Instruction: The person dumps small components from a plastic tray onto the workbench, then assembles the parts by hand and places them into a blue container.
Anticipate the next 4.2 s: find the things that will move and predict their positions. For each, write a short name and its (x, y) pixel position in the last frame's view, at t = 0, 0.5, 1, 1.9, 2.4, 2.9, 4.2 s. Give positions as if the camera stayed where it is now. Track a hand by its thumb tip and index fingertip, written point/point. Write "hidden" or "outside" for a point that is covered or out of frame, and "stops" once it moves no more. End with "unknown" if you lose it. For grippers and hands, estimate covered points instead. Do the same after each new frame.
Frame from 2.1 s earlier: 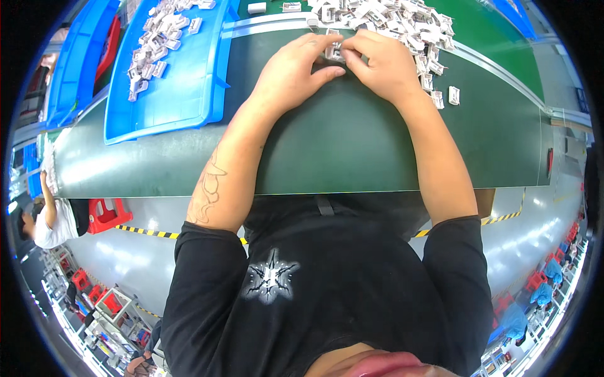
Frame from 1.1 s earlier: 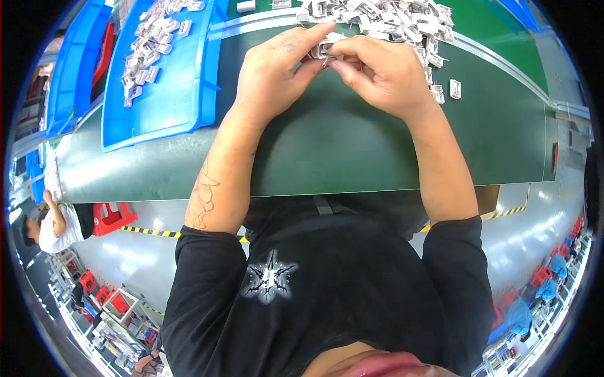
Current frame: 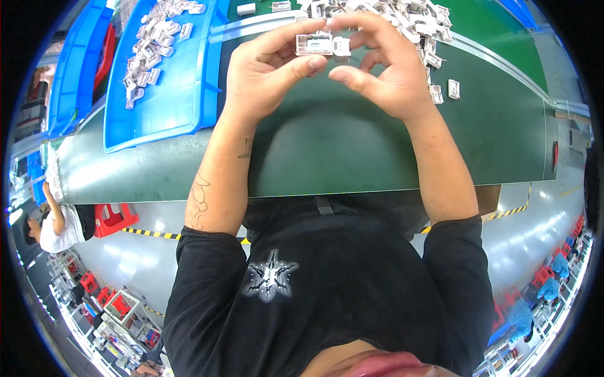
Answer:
small white plastic housing: (316, 44) (352, 55) (338, 49) (333, 63) (334, 62) hidden hidden
small white plastic housing: (323, 33) (323, 33) (323, 33) (323, 33) (323, 33) (323, 33) (335, 47)
left hand: (319, 63)/(317, 25) (345, 84)/(345, 36) (337, 63)/(334, 39) (335, 82)/(330, 47) (335, 79)/(333, 48) (198, 24)/(190, 6) (339, 60)/(330, 39)
right hand: (338, 67)/(338, 31) (349, 35)/(349, 22) (354, 40)/(334, 49) (353, 77)/(353, 70) (356, 59)/(352, 49) (354, 33)/(354, 25) (350, 44)/(347, 42)

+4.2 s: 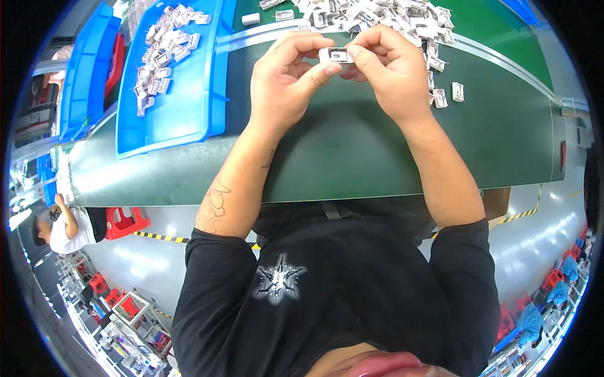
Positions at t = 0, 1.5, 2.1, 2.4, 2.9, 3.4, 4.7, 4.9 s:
small white plastic housing: hidden (390, 41) (346, 66) (322, 58) (328, 80) (328, 59) hidden hidden
small white plastic housing: hidden hidden hidden hidden hidden hidden (394, 39) (381, 48)
left hand: (340, 68)/(331, 47) (233, 40)/(262, 9) (358, 88)/(347, 36) (340, 80)/(338, 36) (346, 113)/(343, 51) (329, 79)/(321, 48) (334, 70)/(336, 51) (340, 77)/(341, 54)
right hand: (350, 52)/(348, 50) (389, 43)/(391, 36) (355, 58)/(347, 61) (351, 75)/(349, 65) (344, 96)/(346, 87) (363, 62)/(361, 60) (394, 43)/(396, 31) (385, 39)/(394, 37)

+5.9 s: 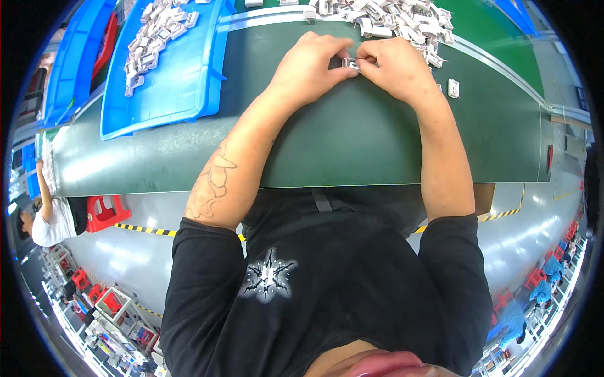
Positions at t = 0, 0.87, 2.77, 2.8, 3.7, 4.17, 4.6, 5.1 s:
small white plastic housing: (350, 64) (346, 38) (336, 35) (339, 37) hidden hidden hidden hidden
small white plastic housing: hidden (381, 61) hidden hidden (356, 55) (359, 53) (341, 32) (352, 47)
left hand: (349, 73)/(350, 51) (350, 55)/(344, 33) (328, 52)/(322, 21) (331, 55)/(328, 25) (355, 74)/(355, 41) (356, 73)/(351, 47) (337, 51)/(333, 22) (345, 64)/(347, 33)
right hand: (365, 63)/(366, 62) (371, 35)/(372, 35) (360, 60)/(378, 44) (355, 61)/(373, 46) (369, 74)/(366, 54) (367, 58)/(365, 52) (375, 50)/(368, 35) (358, 67)/(361, 60)

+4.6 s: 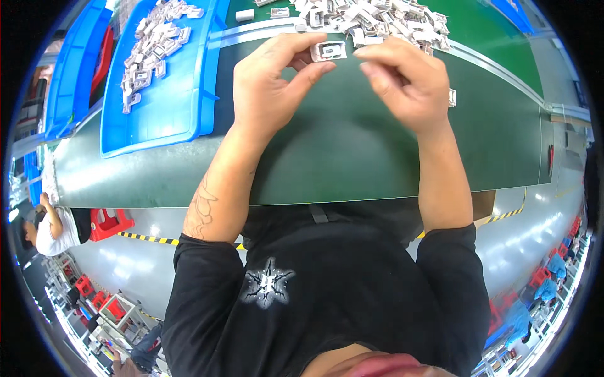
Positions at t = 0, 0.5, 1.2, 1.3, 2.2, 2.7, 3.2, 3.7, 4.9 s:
small white plastic housing: (329, 51) (339, 66) (143, 111) stops
small white plastic housing: hidden hidden (374, 42) (374, 43) (343, 66) (340, 56) (334, 61) (335, 72) hidden
small white plastic housing: hidden hidden hidden hidden (348, 89) hidden hidden hidden (364, 122)
left hand: (329, 67)/(323, 38) (336, 81)/(338, 49) (277, 42)/(298, 26) (294, 47)/(311, 34) (341, 72)/(351, 53) (340, 74)/(337, 45) (333, 75)/(329, 44) (334, 83)/(336, 54) (324, 64)/(338, 44)
right hand: (367, 66)/(360, 51) (349, 86)/(352, 77) (377, 51)/(377, 37) (379, 50)/(380, 39) (363, 70)/(357, 60) (359, 59)/(361, 53) (347, 86)/(345, 68) (341, 92)/(350, 83) (369, 131)/(372, 115)

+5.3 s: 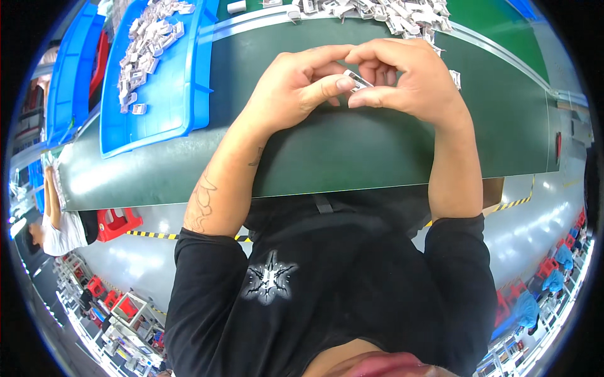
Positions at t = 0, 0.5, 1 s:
small white plastic housing: (357, 81) (355, 65) (349, 55)
left hand: (354, 86)/(355, 56) (351, 80)/(348, 54) (349, 77)/(339, 48)
right hand: (353, 98)/(357, 67) (366, 61)/(369, 57) (368, 48)/(368, 41)

